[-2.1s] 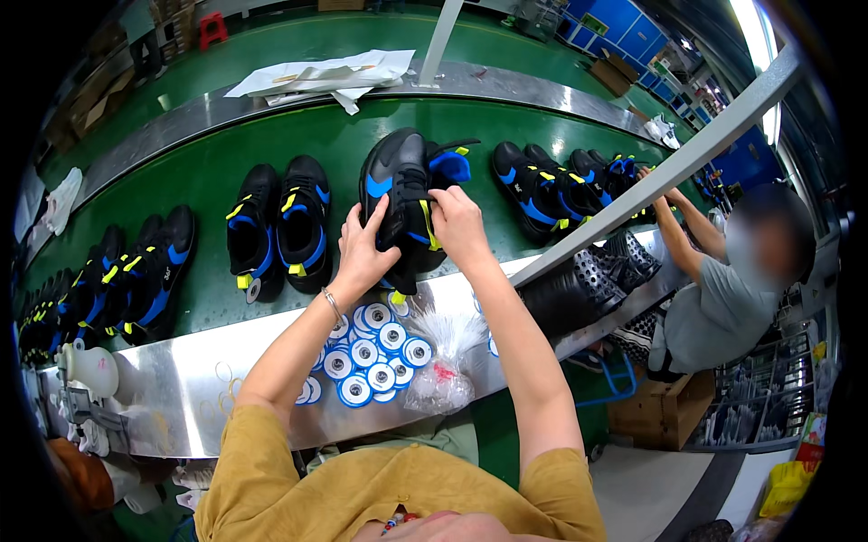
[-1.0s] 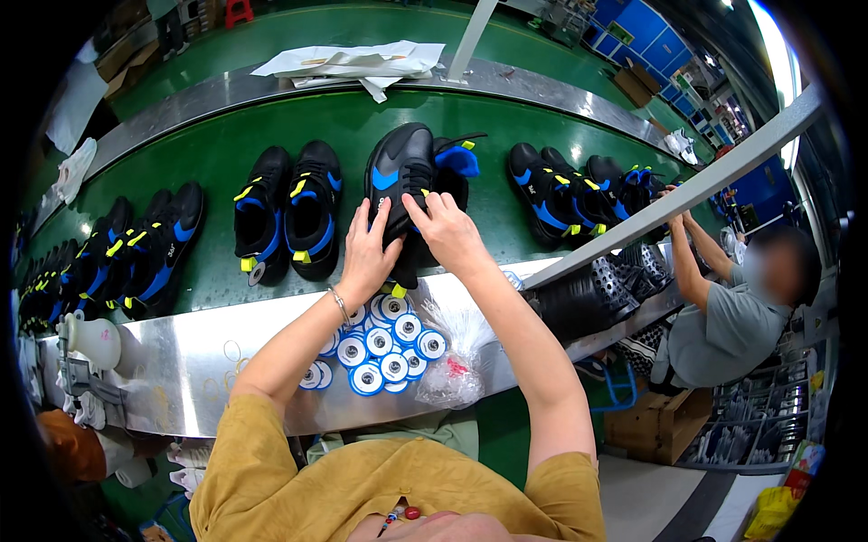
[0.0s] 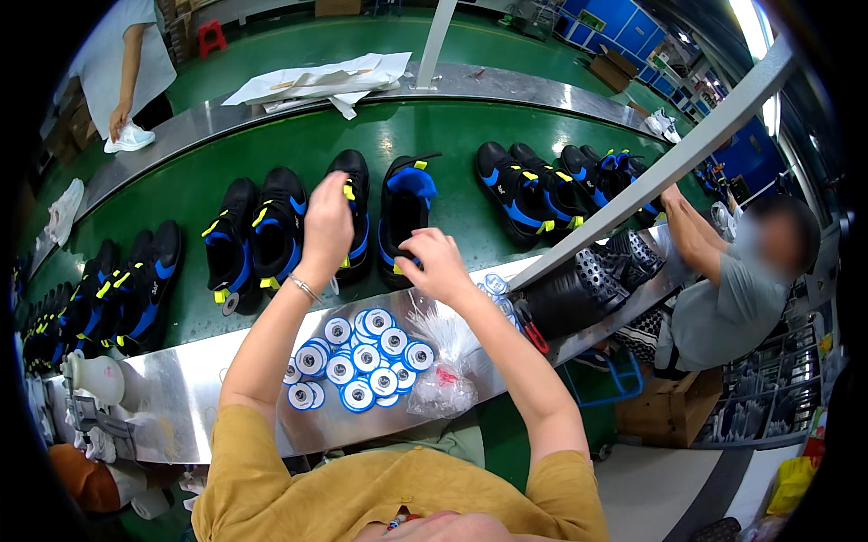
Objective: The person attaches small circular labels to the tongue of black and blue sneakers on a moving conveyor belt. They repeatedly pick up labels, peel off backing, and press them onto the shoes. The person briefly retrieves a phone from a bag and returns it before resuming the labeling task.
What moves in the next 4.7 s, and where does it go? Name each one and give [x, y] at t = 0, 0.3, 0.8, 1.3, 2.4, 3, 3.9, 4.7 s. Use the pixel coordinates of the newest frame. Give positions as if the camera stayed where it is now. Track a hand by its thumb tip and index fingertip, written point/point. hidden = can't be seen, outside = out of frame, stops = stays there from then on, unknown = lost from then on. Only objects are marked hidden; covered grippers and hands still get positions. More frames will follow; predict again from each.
black and blue sneaker: [406, 214] [402, 217] [406, 212] [405, 218] [392, 215] [379, 218] [358, 213] [348, 226]
left hand: [348, 198]/[343, 175] [383, 208]/[374, 185] [381, 214]/[380, 187] [379, 218]/[375, 189] [359, 224]/[361, 210] [354, 226]/[360, 214] [316, 240]/[323, 225] [326, 202]/[334, 193]
right hand: [401, 263]/[406, 247] [417, 203]/[427, 183] [404, 199]/[421, 171] [421, 212]/[411, 208] [377, 229]/[377, 218] [419, 196]/[418, 198] [376, 245]/[372, 239] [476, 267]/[471, 266]

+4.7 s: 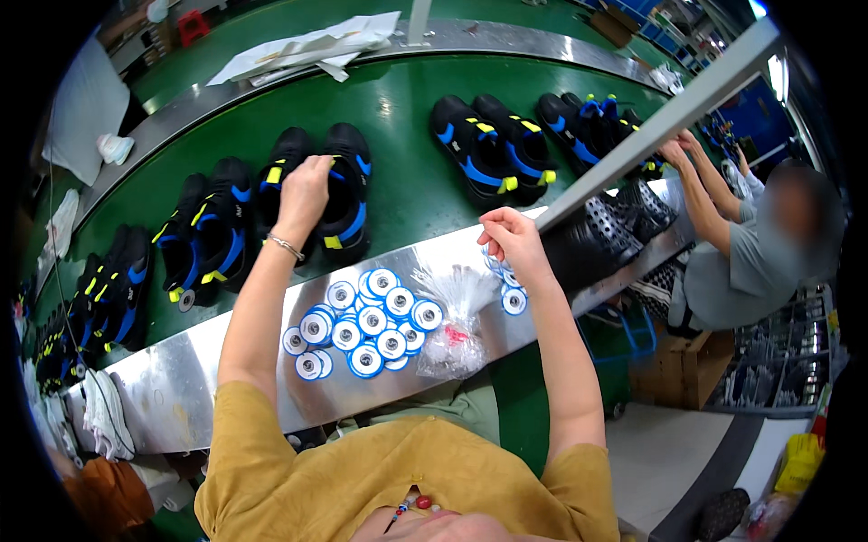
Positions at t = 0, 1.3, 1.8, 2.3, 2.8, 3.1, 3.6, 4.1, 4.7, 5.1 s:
round blue and white tag: hidden hidden hidden [421, 288] [440, 268] [459, 250] [473, 260] [514, 237] [510, 209] [507, 192]
thin clear plastic tag fastener: hidden hidden [530, 228] [491, 245] [453, 259] [460, 242] [477, 250] [516, 228] [508, 211] [497, 198]
left hand: [322, 171]/[329, 161] [492, 341]/[488, 306] [443, 301]/[442, 283] [424, 289]/[415, 277] [444, 267]/[439, 264] [458, 262]/[455, 260] [476, 244]/[477, 254] [513, 187]/[504, 167] [481, 192]/[467, 180] [488, 198]/[482, 202]
right hand: [483, 224]/[478, 224] [502, 231]/[505, 238] [530, 222]/[525, 224] [486, 249]/[487, 251] [458, 261]/[460, 261] [465, 251]/[465, 251] [479, 255]/[482, 255] [516, 232]/[517, 237] [514, 218]/[516, 220] [508, 201]/[508, 203]

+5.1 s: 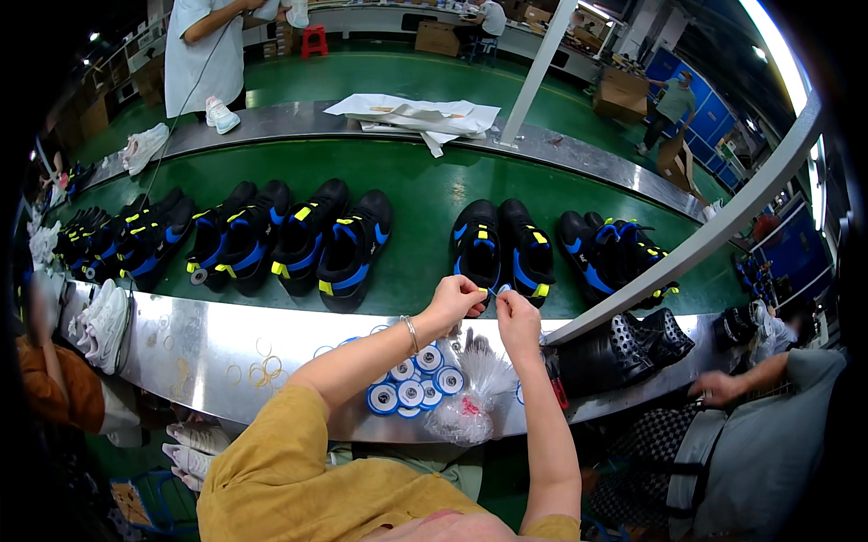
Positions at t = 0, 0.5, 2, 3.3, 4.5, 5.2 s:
round blue and white tag: [505, 290] [503, 290] [485, 295] hidden [477, 311] [477, 311]
thin clear plastic tag fastener: [494, 293] [494, 295] [492, 274] [488, 282] hidden hidden
left hand: [486, 291]/[479, 293] [484, 292]/[482, 295] [480, 280]/[487, 271] [485, 288]/[489, 274] [445, 253]/[438, 238] [507, 367]/[514, 357]
right hand: [502, 298]/[503, 300] [503, 299]/[503, 298] [498, 277]/[498, 273] [488, 290]/[491, 283] [518, 287]/[518, 287] [525, 349]/[523, 350]

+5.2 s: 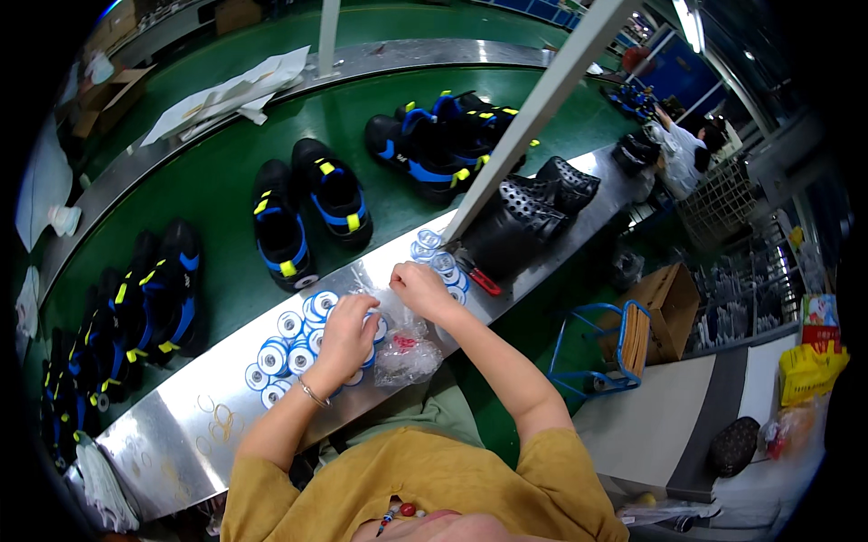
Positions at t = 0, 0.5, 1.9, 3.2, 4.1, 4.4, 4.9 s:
round blue and white tag: hidden hidden hidden [375, 298] [384, 275] [383, 268] [382, 268]
thin clear plastic tag fastener: hidden hidden [396, 271] [410, 299] [394, 269] [392, 260] [386, 259]
left hand: [374, 317]/[374, 304] [416, 335]/[416, 305] [384, 295]/[387, 287] [374, 296]/[369, 292] [382, 270]/[380, 273] [381, 266]/[381, 264] [381, 262]/[383, 261]
right hand: [396, 281]/[396, 282] [399, 274]/[402, 268] [413, 266]/[409, 266] [411, 300]/[414, 298] [397, 267]/[402, 269] [395, 265]/[398, 266] [393, 257]/[396, 261]

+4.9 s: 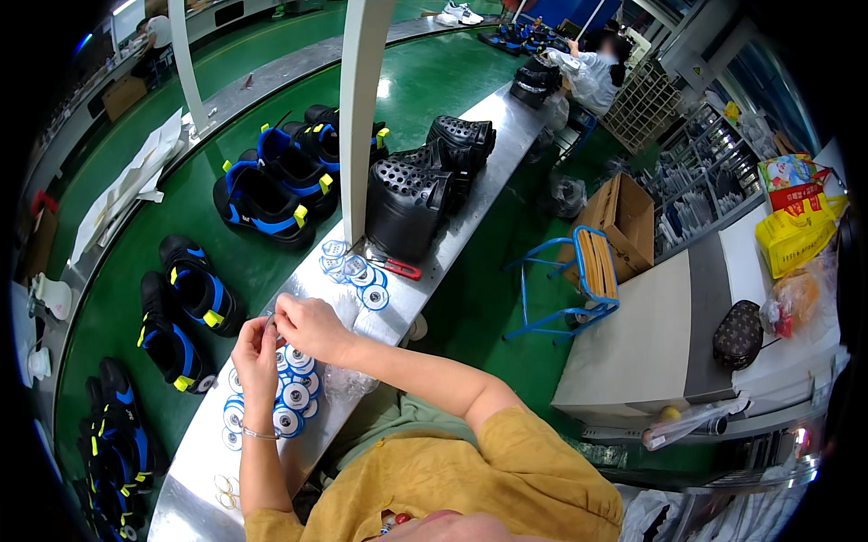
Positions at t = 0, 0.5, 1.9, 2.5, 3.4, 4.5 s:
black and blue sneaker: [262, 205] [262, 205] [247, 235] [252, 239] [236, 249] [236, 249]
round blue and white tag: [274, 329] [274, 329] [302, 248] [275, 250] [255, 276] [243, 293]
thin clear plastic tag fastener: [274, 318] [272, 317] [291, 251] [280, 259] [254, 263] [241, 276]
left hand: [270, 324]/[274, 320] [265, 318]/[268, 316] [269, 263]/[256, 247] [262, 268]/[266, 270] [254, 266]/[257, 266] [242, 283]/[237, 265]
right hand: [279, 315]/[285, 315] [279, 317]/[282, 314] [302, 253]/[306, 253] [288, 258]/[290, 256] [255, 256]/[256, 254] [246, 276]/[244, 269]

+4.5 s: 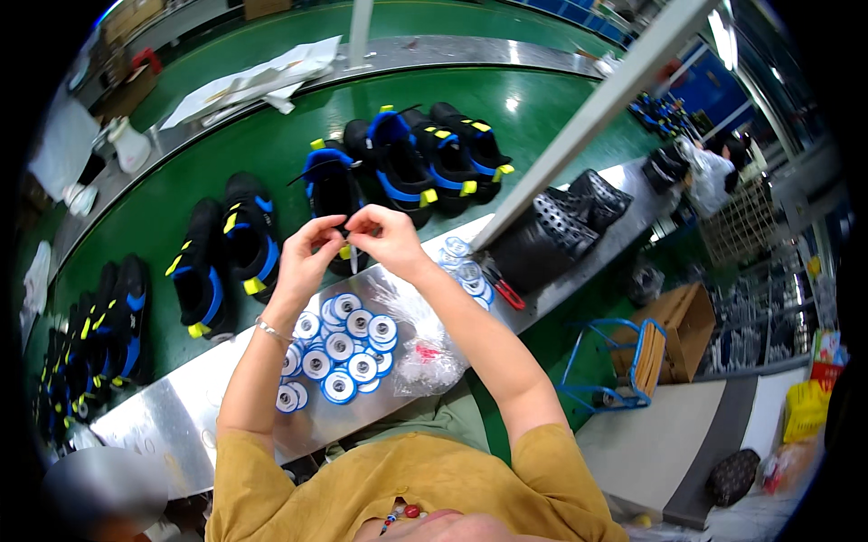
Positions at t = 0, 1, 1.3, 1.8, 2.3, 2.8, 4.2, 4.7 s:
black and blue sneaker: [334, 196] [334, 196] [334, 196] [321, 213] [316, 219] [299, 223] [317, 198] [307, 202]
round blue and white tag: [354, 259] [329, 270] [325, 274] [325, 285] stops
left hand: [342, 241]/[344, 220] [333, 244]/[334, 220] [329, 247]/[328, 222] [304, 189]/[286, 158] [288, 200]/[302, 197] [290, 211]/[280, 201] [323, 241]/[307, 196] [321, 241]/[280, 203]
right hand: [351, 236]/[351, 229] [340, 244]/[339, 236] [331, 248]/[335, 245] [326, 179]/[332, 177] [337, 179]/[345, 185] [287, 204]/[284, 189] [348, 197]/[340, 183] [340, 219]/[317, 197]

